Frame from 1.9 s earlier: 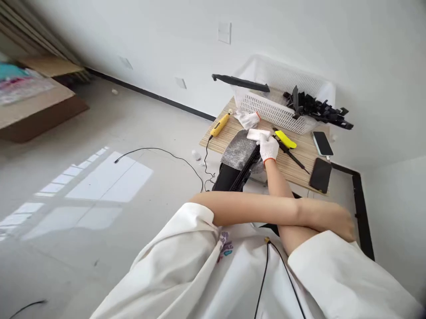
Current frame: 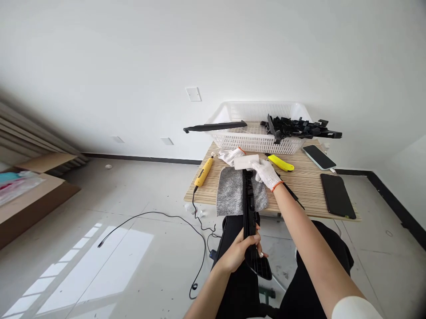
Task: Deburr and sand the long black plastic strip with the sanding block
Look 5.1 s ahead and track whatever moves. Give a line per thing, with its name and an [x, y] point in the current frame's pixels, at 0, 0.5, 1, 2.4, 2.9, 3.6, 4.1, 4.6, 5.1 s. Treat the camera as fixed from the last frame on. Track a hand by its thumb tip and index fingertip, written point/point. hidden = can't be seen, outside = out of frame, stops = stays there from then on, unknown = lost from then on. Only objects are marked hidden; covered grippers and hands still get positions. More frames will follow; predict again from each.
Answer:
white sanding block: [246, 162] [252, 158] [247, 165] [245, 169] [246, 167] [244, 169] [243, 173] stops
left hand: [260, 236]/[260, 231] [255, 237]/[256, 232] [249, 227]/[257, 227] [251, 228]/[258, 228] [251, 228]/[258, 227] [252, 230]/[259, 229] [250, 227]/[258, 226] stops
right hand: [252, 161]/[250, 162] [253, 160]/[250, 163] [253, 163]/[254, 154] [252, 163]/[252, 156] [252, 163]/[251, 156] [251, 164]/[249, 159] [249, 166]/[247, 160] stops

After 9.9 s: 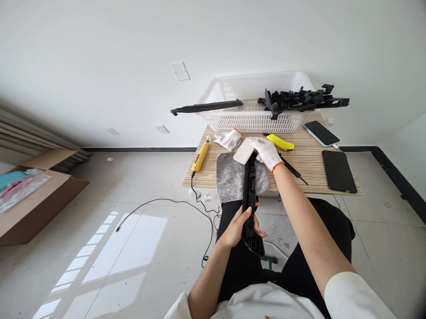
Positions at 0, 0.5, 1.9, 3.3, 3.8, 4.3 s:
white sanding block: [244, 152] [244, 151] [248, 158] [246, 161] [244, 174] [244, 180]
left hand: [251, 207]/[257, 205] [251, 207]/[257, 205] [249, 207]/[257, 204] [242, 202]/[261, 211] unknown
right hand: [248, 142]/[248, 143] [249, 142]/[247, 140] [247, 144]/[244, 144] [253, 151]/[251, 141] [252, 162]/[249, 153] [248, 164]/[247, 159]

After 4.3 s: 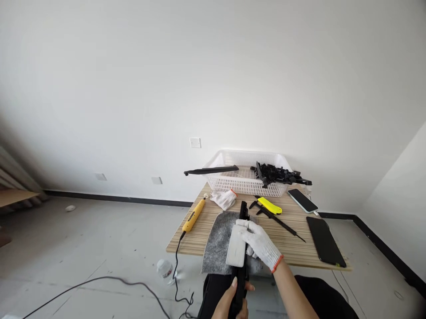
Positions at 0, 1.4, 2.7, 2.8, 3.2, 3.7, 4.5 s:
white sanding block: [237, 245] [236, 242] [236, 234] [232, 245] [234, 235] [233, 241] [236, 247]

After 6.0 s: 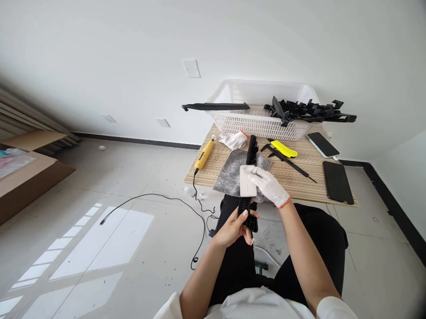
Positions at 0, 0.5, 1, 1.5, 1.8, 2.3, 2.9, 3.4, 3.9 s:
white sanding block: [248, 181] [247, 177] [242, 174] [244, 181] [244, 185] [243, 182] [244, 170] [242, 171] [243, 184]
left hand: [247, 210]/[254, 204] [244, 208]/[252, 200] [245, 208]/[251, 199] [247, 209]/[251, 198] [248, 213]/[252, 199] [255, 226]/[254, 202] [250, 220]/[255, 202] [243, 213]/[252, 202] [242, 206]/[251, 198]
right hand: [249, 176]/[242, 170] [248, 175]/[243, 169] [251, 173]/[245, 168] [248, 176]/[250, 177] [246, 178]/[248, 179] [248, 175]/[250, 178] [251, 171]/[252, 172] [250, 172]/[249, 170] [251, 174]/[247, 173]

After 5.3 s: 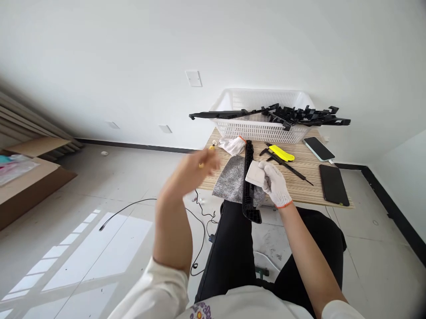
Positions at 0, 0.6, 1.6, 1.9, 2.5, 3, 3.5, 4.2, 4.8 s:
white sanding block: [256, 174] [257, 173] [258, 174] [258, 173] [259, 173] [259, 173] [257, 180] [256, 191] [244, 164]
left hand: [218, 156]/[220, 162] [220, 115]/[218, 114] [273, 130]/[282, 117] [279, 117]/[280, 115] [287, 111]/[292, 103] [271, 119]/[284, 109] [232, 202]/[230, 203] [255, 218]/[253, 202] [255, 220]/[256, 203]

